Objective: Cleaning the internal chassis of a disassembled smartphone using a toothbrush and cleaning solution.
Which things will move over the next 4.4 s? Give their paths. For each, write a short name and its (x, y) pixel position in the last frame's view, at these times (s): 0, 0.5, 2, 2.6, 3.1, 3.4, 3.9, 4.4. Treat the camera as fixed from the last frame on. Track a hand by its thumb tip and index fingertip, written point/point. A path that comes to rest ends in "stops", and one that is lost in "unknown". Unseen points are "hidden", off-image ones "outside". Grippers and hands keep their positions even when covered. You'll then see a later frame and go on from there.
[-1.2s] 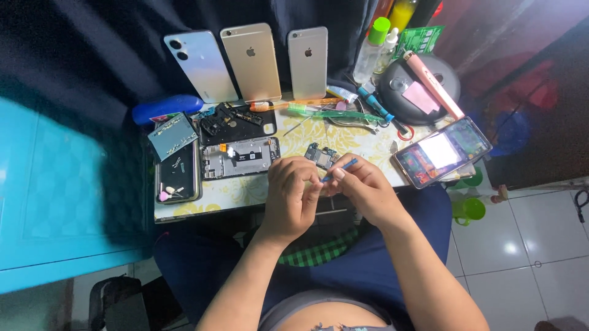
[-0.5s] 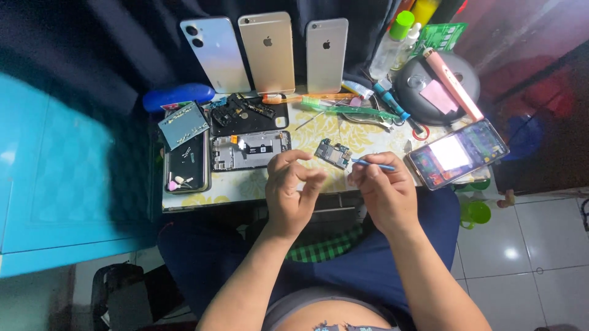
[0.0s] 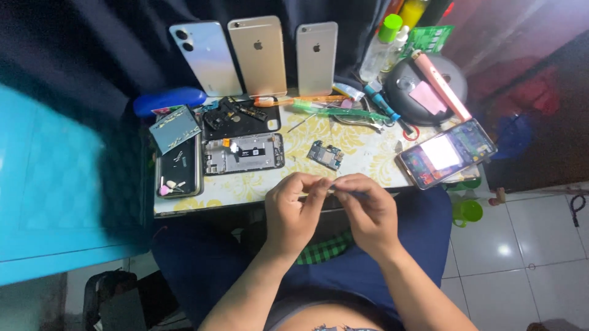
thin blue pry tool: (344, 190) (353, 190) (485, 173) (350, 156) (349, 155) (348, 155) (344, 160) (353, 153)
left hand: (329, 178)/(322, 191) (324, 174)/(334, 188) (314, 166)/(305, 172) (323, 182)/(321, 162) stops
right hand: (340, 193)/(338, 186) (348, 190)/(341, 184) (488, 183)/(484, 162) (347, 159)/(345, 152) (344, 153)/(343, 150) (344, 153)/(343, 150) (336, 156)/(337, 154) (352, 153)/(350, 150)

